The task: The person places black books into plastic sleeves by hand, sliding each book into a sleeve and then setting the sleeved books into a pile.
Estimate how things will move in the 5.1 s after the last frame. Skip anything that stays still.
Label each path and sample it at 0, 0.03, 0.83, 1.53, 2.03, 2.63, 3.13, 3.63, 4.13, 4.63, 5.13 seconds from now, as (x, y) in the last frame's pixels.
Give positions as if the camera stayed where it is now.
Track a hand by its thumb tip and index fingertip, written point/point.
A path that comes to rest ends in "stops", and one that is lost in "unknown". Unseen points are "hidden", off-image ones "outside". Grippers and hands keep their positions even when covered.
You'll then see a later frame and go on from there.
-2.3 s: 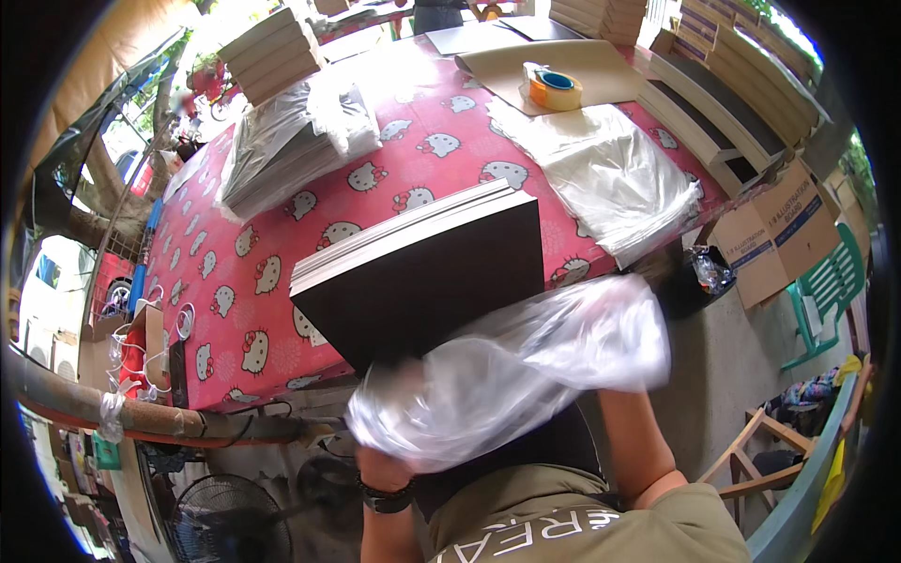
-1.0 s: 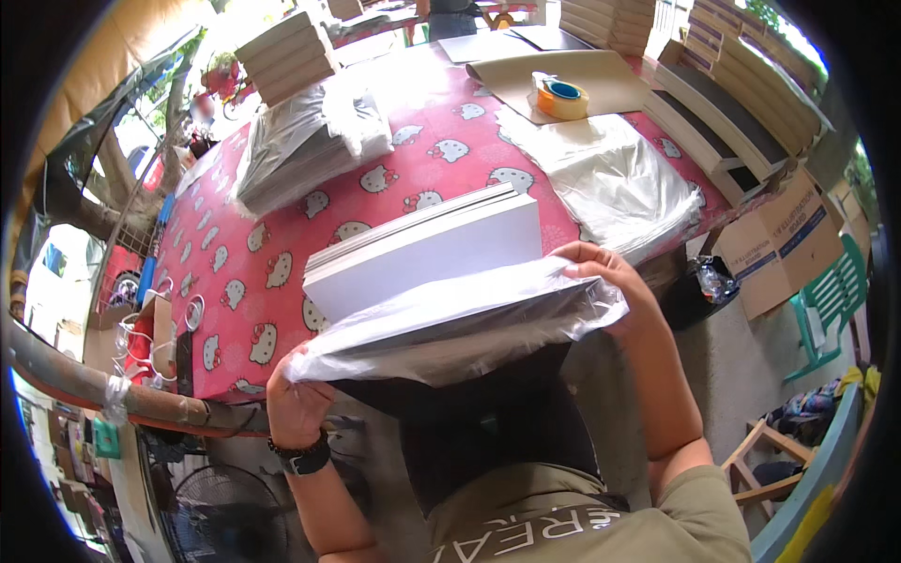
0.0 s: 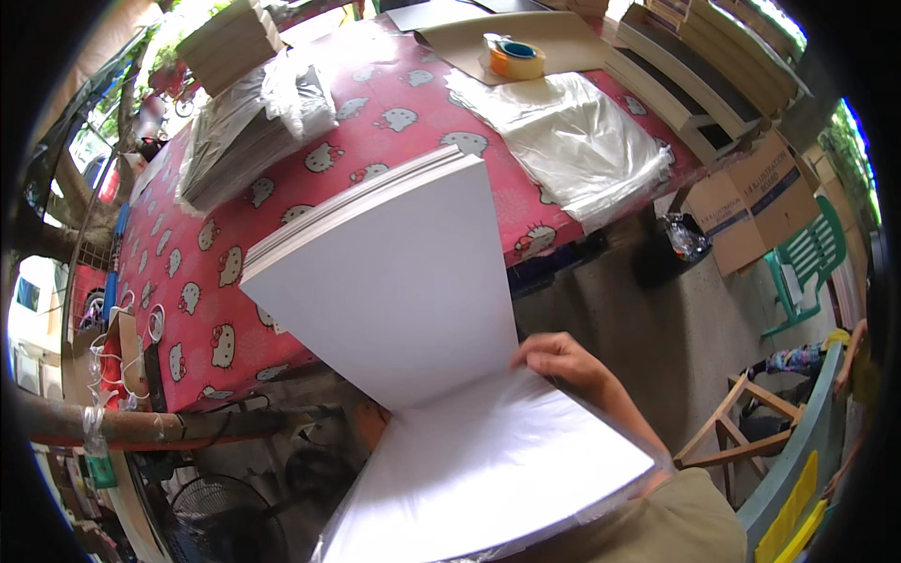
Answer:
black and white board: (479, 472) (475, 473) (497, 480) (239, 306) (131, 335) (195, 326) (202, 309) stops
clear plastic sleeve: (479, 476) (475, 477) (492, 483) (223, 317) (125, 340) (193, 327) (202, 309) stops
left hand: (379, 400)/(371, 401) (378, 401)/(370, 401) (416, 445)/(414, 429) (304, 457)/(315, 418) (178, 446)/(169, 444) (245, 385)/(215, 367) (266, 362)/(260, 356) (266, 359)/(263, 355) (264, 362)/(260, 359) (265, 361)/(261, 359) (248, 382)/(238, 379)
right hand: (532, 363)/(520, 362) (530, 386)/(514, 388) (537, 388)/(521, 378) (388, 377)/(382, 359) (441, 421)/(428, 408) (453, 431)/(444, 417) (513, 317)/(508, 311) (550, 147)/(556, 140) (549, 184)/(548, 167) (562, 156)/(564, 155) (580, 193)/(576, 193)

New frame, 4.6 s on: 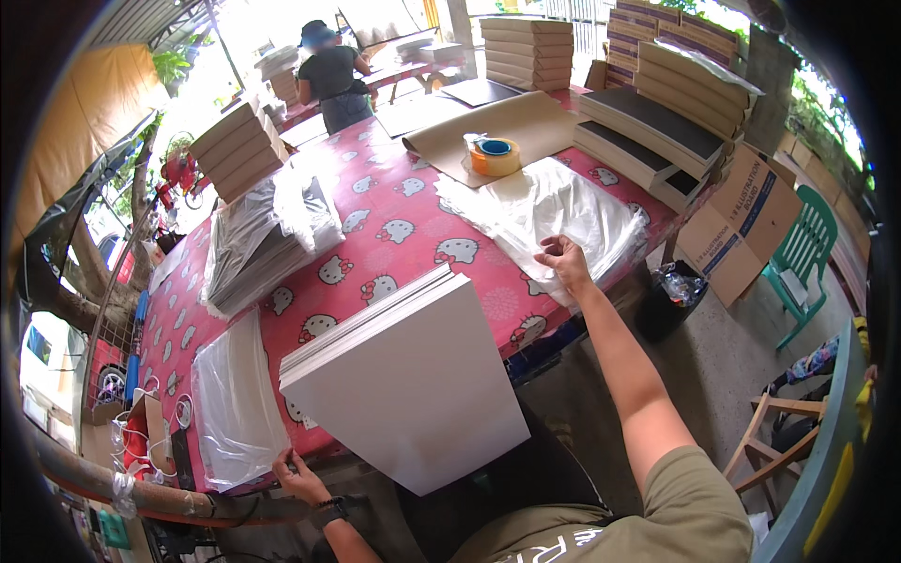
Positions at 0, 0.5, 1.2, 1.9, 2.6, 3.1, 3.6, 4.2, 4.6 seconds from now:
black and white board: (418, 384) (418, 384) (418, 384) (418, 384) (418, 384) (418, 384) (418, 384) (424, 402) (427, 421)
clear plastic sleeve: (556, 225) (550, 232) (581, 404) (540, 407) (549, 427) (506, 451) (440, 469) (429, 381) (396, 391)
left hand: (293, 453)/(288, 451) (280, 469)/(271, 467) (470, 467)/(461, 447) (425, 465)/(434, 460) (473, 489)/(471, 479) (365, 534)/(403, 506) (319, 501)/(324, 470) (302, 432)/(276, 403) (283, 451)/(288, 438)
right hand: (539, 247)/(541, 246) (557, 280)/(554, 281) (462, 455)/(463, 451) (459, 454)/(458, 450) (461, 461)/(460, 461) (574, 353)/(536, 367) (564, 420)/(533, 416) (509, 321)/(492, 298) (491, 331)/(471, 330)

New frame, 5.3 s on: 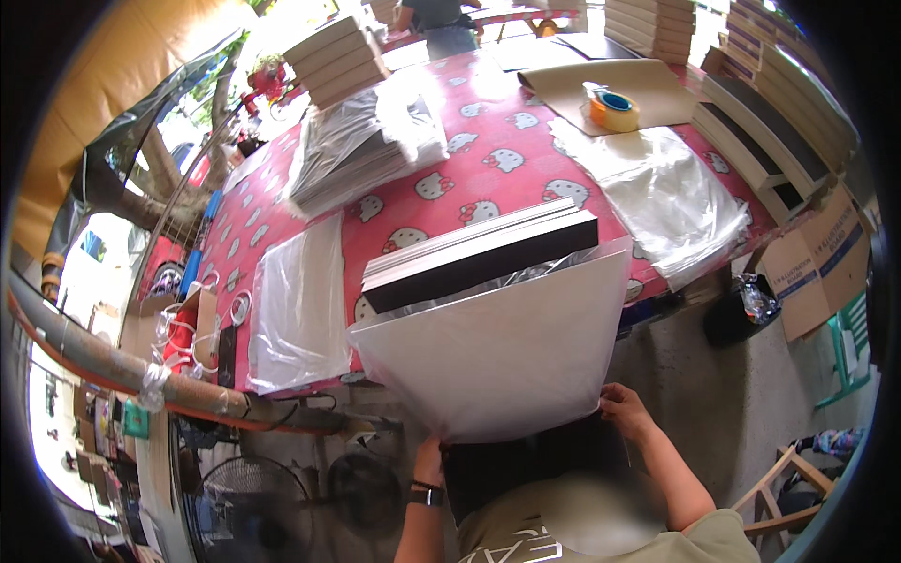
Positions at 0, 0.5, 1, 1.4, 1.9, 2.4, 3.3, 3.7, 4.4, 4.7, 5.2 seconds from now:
black and white board: (500, 352) (493, 331) (498, 334) (496, 328) (504, 363) (449, 323) (197, 310) (283, 319) (291, 303) stops
clear plastic sleeve: (500, 349) (493, 331) (498, 334) (496, 328) (504, 363) (449, 323) (198, 308) (283, 319) (291, 303) stops
clear plastic sleeve: hidden hidden hidden hidden hidden hidden hidden hidden hidden (669, 197) (666, 253)
left hand: (438, 433)/(445, 438) (446, 437)/(445, 440) (443, 434)/(441, 433) (454, 434)/(447, 431) (459, 436)/(453, 434) (406, 445)/(436, 419) (210, 423)/(200, 419) (313, 371)/(315, 348) (373, 414)/(368, 407) (401, 411)/(395, 400) (420, 431)/(411, 414)
right hand: (599, 400)/(598, 395) (595, 391)/(600, 376) (597, 408)/(597, 401) (591, 389)/(600, 381) (595, 411)/(602, 409) (608, 370)/(604, 371) (496, 464)/(487, 460) (510, 455)/(502, 446) (655, 249)/(655, 231) (630, 231)/(635, 222) (622, 353)/(618, 354)

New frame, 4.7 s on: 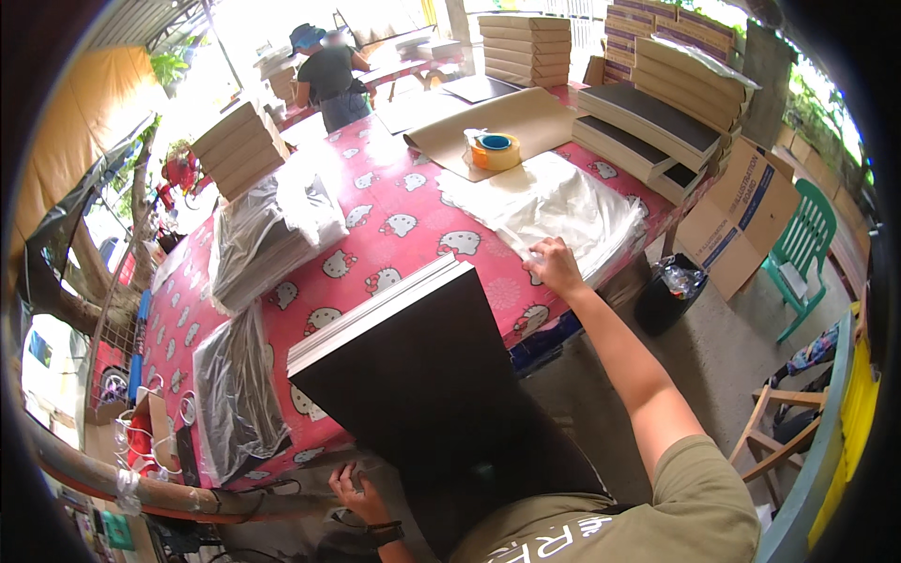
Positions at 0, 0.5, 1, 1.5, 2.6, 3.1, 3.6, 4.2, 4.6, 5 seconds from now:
clear plastic sleeve: (563, 218) (566, 271) (587, 423) (550, 393) (533, 390) (518, 422) (533, 480) (498, 423) (468, 437) (406, 367)
left hand: (361, 476)/(353, 467) (380, 489)/(368, 475) (494, 459)/(484, 427) (453, 442)/(452, 440) (429, 452)/(445, 456) (450, 460)/(401, 432) (425, 500)/(443, 504) (359, 513)/(388, 494) (361, 495)/(347, 449) (300, 394)/(278, 372)
right hand: (532, 260)/(535, 250) (548, 373)/(546, 374) (480, 455)/(482, 449) (467, 447)/(472, 436) (464, 439)/(467, 439) (467, 454)/(464, 454) (499, 486)/(486, 471) (574, 369)/(521, 369) (562, 386)/(538, 368) (495, 298)/(484, 269)

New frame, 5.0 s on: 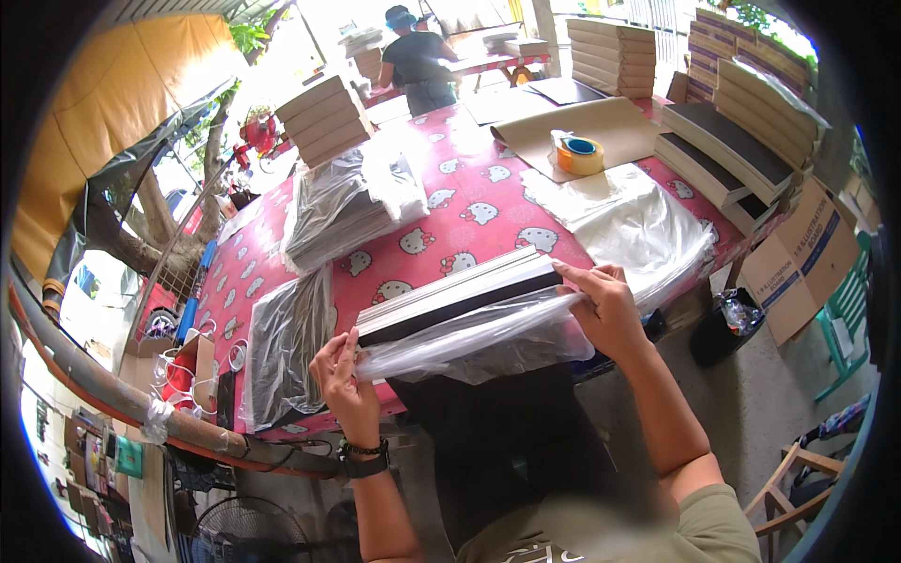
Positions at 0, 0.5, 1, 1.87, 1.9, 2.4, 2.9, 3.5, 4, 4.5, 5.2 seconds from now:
black and white board: (472, 366) (487, 394) (485, 373) (508, 364) (513, 366) (476, 332) (381, 311) (263, 359) (285, 349) (295, 344) (295, 344)
clear plastic sleeve: (472, 345) (480, 357) (485, 370) (509, 363) (515, 366) (479, 330) (386, 307) (264, 359) (286, 349) (295, 344) (295, 344)
left hand: (362, 355)/(345, 331) (360, 394)/(375, 397) (442, 468)/(445, 466) (458, 466)/(453, 466) (459, 466)/(453, 466) (431, 466)/(431, 455) (391, 438)/(382, 427) (265, 418)/(263, 412) (297, 419)/(304, 397) (399, 453)/(399, 445) (453, 467)/(446, 462)
right hand: (566, 294)/(560, 265) (579, 316)/(564, 312) (587, 418)/(586, 416) (591, 425)/(593, 415) (591, 425)/(593, 416) (565, 410)/(563, 398) (476, 427)/(473, 406) (502, 449)/(495, 447) (497, 459)/(489, 456) (617, 287)/(617, 279) (639, 273)/(636, 271)

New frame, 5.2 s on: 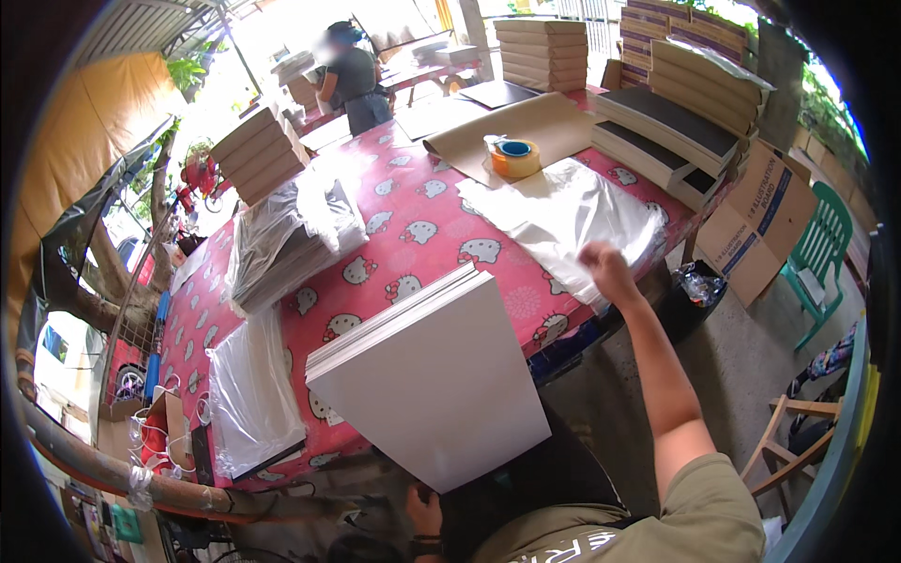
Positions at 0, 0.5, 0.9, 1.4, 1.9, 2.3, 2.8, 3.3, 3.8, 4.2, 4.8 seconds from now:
clear plastic sleeve: (570, 225) (562, 475) (599, 472) (579, 471) (578, 471) (522, 326) (531, 361) (528, 357) (528, 397) (557, 439) (535, 403)
clear plastic sleeve: hidden (587, 329) (611, 321) (511, 269) (586, 212) (504, 218) (481, 209) (510, 302) (537, 333) (540, 359) (528, 358)
stack of black and white boards: (436, 377) (436, 377) (436, 377) (436, 377) (436, 377) (427, 373) (414, 384) (420, 370) (413, 380) (424, 381) (418, 374)
left hand: (434, 491)/(427, 487) (521, 481)/(510, 450) (535, 495)/(536, 493) (519, 496)/(519, 491) (505, 480)/(501, 475) (447, 405)/(446, 397) (457, 417)/(455, 416) (452, 409)/(455, 405) (460, 449)/(458, 448) (469, 487)/(466, 482) (457, 451)/(452, 439)
right hand: (587, 270)/(584, 268) (526, 450)/(519, 443) (628, 307)/(622, 301) (544, 262)/(545, 260) (582, 196)/(580, 195) (506, 206)/(511, 191) (478, 209)/(487, 203) (489, 332)/(481, 332) (511, 355)/(506, 356) (540, 344)/(530, 337) (469, 445)/(467, 430)

